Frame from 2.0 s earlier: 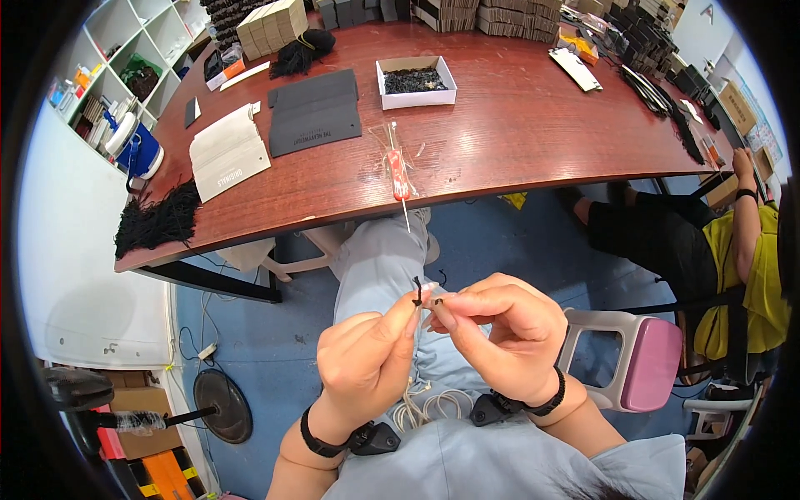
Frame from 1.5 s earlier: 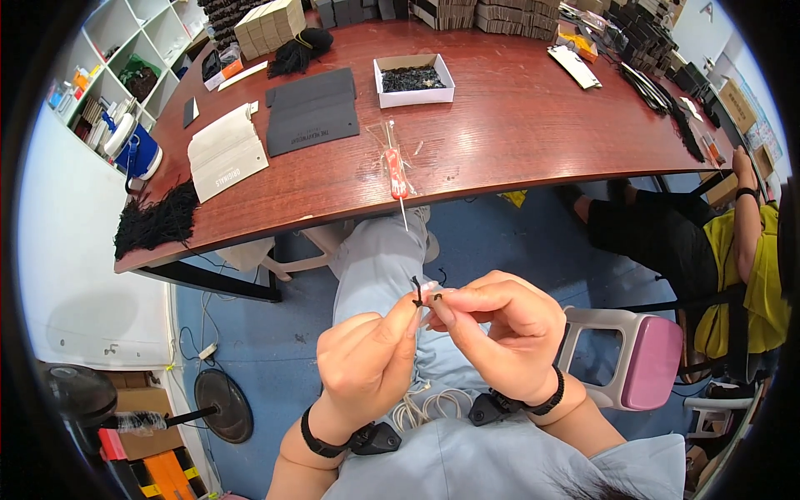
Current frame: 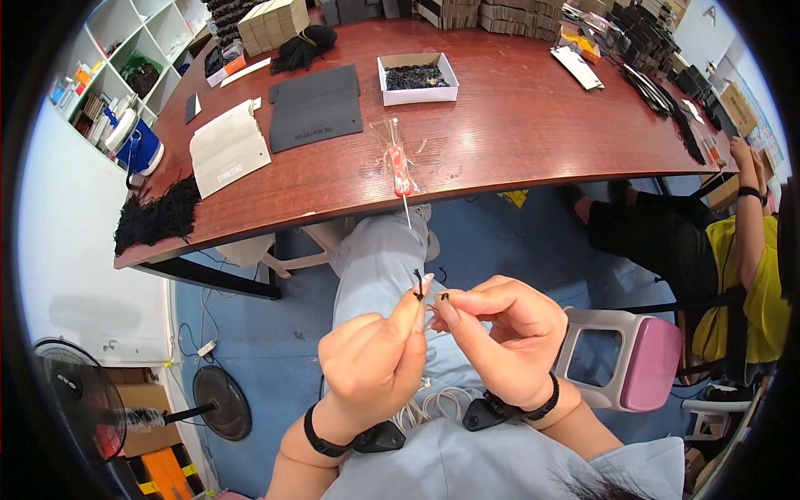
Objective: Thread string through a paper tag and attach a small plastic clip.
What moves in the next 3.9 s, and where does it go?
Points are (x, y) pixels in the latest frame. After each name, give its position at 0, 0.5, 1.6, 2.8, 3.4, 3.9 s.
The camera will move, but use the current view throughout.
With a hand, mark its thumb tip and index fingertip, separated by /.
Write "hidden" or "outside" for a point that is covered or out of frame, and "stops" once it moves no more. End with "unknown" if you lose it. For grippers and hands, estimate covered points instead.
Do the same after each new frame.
right hand: (450, 316)/(450, 297) (452, 313)/(453, 294) (452, 311)/(455, 290) (445, 301)/(447, 284) stops

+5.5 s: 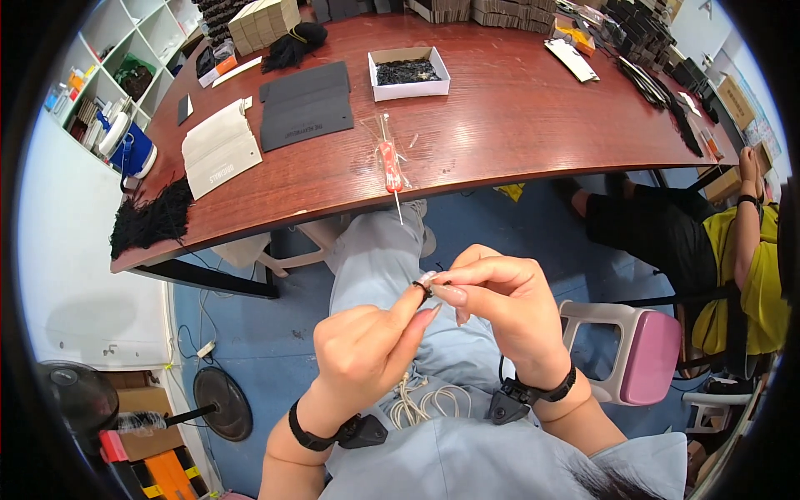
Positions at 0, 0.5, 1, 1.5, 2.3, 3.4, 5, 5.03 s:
white paper tag with black string loop: (424, 289) (422, 283) (446, 312) (445, 313) (426, 281) outside (567, 59) (567, 59)
left hand: (423, 315)/(422, 287) (415, 306)/(416, 284) (422, 328)/(431, 308) (408, 336)/(431, 313) (415, 302)/(422, 284) (294, 222)/(306, 200) (188, 234)/(180, 243) (190, 232)/(183, 242)
right hand: (450, 295)/(439, 276) (437, 298)/(430, 271) (445, 328)/(424, 295) (448, 324)/(423, 306) (445, 277)/(424, 245) outside (532, 176)/(527, 158) (526, 180)/(521, 163)

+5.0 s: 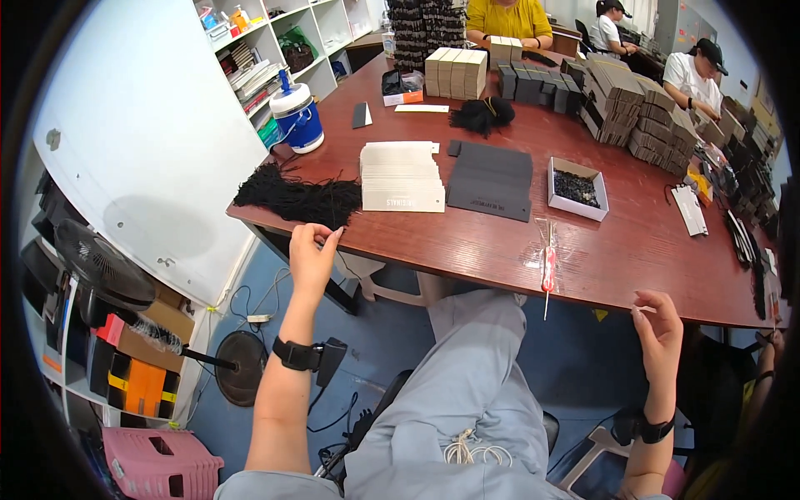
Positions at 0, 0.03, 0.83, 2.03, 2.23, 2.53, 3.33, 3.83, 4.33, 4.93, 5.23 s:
black string: hidden hidden (536, 319) (539, 295) (538, 292) (511, 302) (498, 234) (497, 242) (537, 255) (525, 244) (528, 249)
white box of small black clips: (576, 189) (576, 189) (576, 189) (576, 189) (576, 189) (576, 189) (568, 195) (588, 231) (591, 236) (598, 237) (598, 237)
left hand: (339, 231)/(327, 234) (343, 231)/(330, 235) (516, 336)/(502, 333) (526, 307)/(534, 293) (535, 298)/(541, 290) (509, 246)/(514, 245) (510, 205)/(510, 205) (511, 209)/(512, 210) (550, 235)/(552, 236) (529, 212)/(534, 210) (530, 218)/(535, 215)
right hand: (639, 313)/(641, 298) (634, 315)/(636, 300) (604, 268)/(575, 262) (546, 298)/(533, 286) (547, 294)/(530, 286) (596, 220)/(586, 213) (565, 211)/(569, 207) (585, 250)/(590, 248) (593, 236)/(595, 231) (565, 201)/(564, 197) (564, 203)/(565, 202)

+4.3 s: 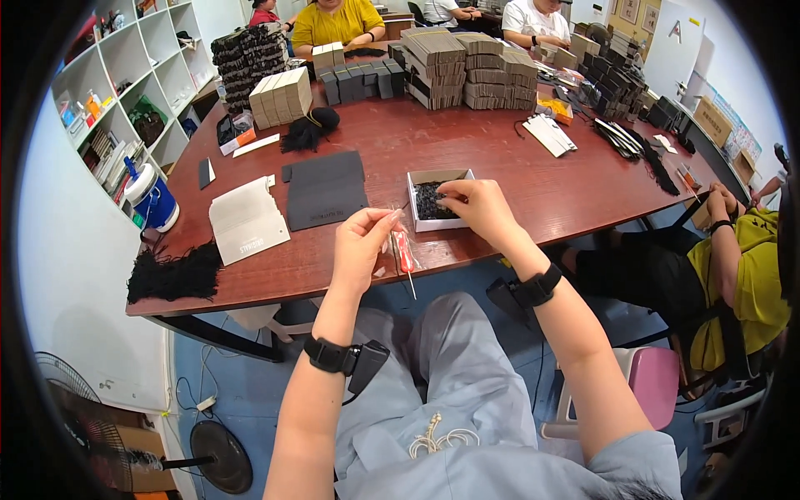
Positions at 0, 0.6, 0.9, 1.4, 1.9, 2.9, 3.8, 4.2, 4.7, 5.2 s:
black string: (391, 240) (374, 235) (379, 238) (396, 252) (413, 271) (406, 275) (396, 343) (420, 343) (382, 335) (412, 329)
small black pin clip: hidden (385, 188) (384, 194) (414, 241) (426, 259) (410, 272) hidden hidden hidden hidden
left hand: (395, 216)/(399, 217) (366, 204)/(372, 200) (369, 209)/(374, 204) (389, 266)/(377, 263) (408, 288)/(402, 285) (395, 283)/(393, 275) (372, 318)/(381, 320) (415, 340)/(428, 340) (364, 308)/(380, 303) (389, 319)/(402, 325)
right hand: (444, 198)/(445, 193) (396, 180)/(396, 176) (396, 182)/(398, 180) (428, 234)/(435, 237) (433, 264)/(450, 265) (415, 284)/(418, 278) (418, 334)/(410, 341) (419, 356)/(409, 349) (397, 365)/(400, 362) (450, 325)/(443, 313)

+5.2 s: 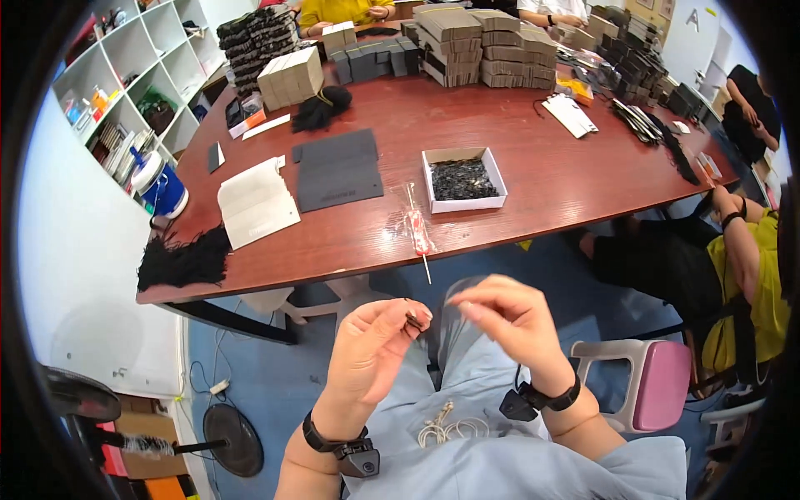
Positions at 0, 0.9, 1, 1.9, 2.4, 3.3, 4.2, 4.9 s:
black string: (419, 321) (433, 321) (432, 320) (440, 303) (402, 311) (410, 300) (424, 323) (438, 343)
left hand: (394, 311)/(408, 317) (412, 310)/(433, 307) (410, 309)/(431, 306) (432, 317)/(437, 310) (388, 318)/(396, 326) (405, 319)/(407, 323) (429, 329)/(420, 296) (465, 351)/(450, 353)
right hand: (460, 316)/(454, 303) (440, 333)/(437, 308) (437, 331)/(438, 307) (449, 284)/(452, 296) (414, 308)/(424, 313) (423, 277)/(412, 285) (439, 287)/(438, 286) (449, 335)/(448, 339)

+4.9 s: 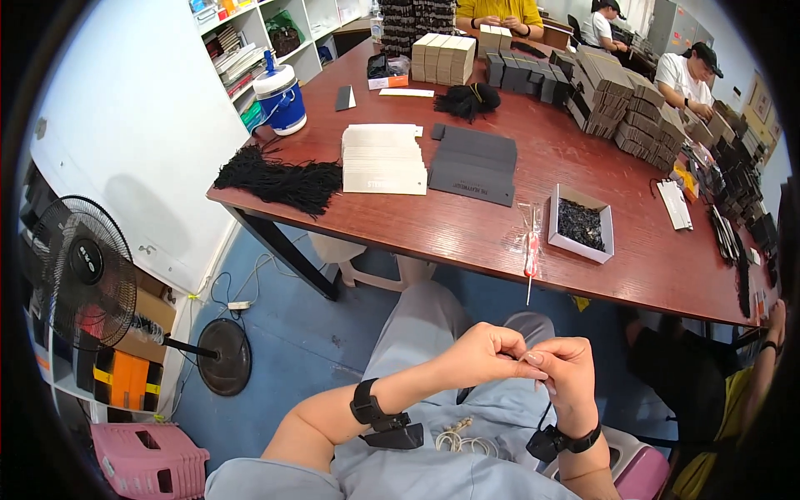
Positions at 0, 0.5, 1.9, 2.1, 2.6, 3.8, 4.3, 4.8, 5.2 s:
black string: (515, 359) (514, 358) (527, 360) (525, 342) (523, 335) (527, 342) stops
left hand: (536, 375)/(519, 372) (511, 358)/(510, 365) (509, 365)/(516, 359) (507, 350)/(515, 342) (501, 339)/(508, 327) (514, 360)/(525, 350) (510, 363)/(532, 336) (513, 341)/(519, 335) (511, 336)/(511, 333)
right hand: (530, 356)/(526, 359) (524, 335)/(514, 345) (563, 327)/(542, 330) (564, 328)/(544, 326) (539, 339)/(534, 314) (536, 350)/(536, 322) (532, 346)/(533, 324) (546, 342)/(539, 330) (533, 354)/(529, 332)

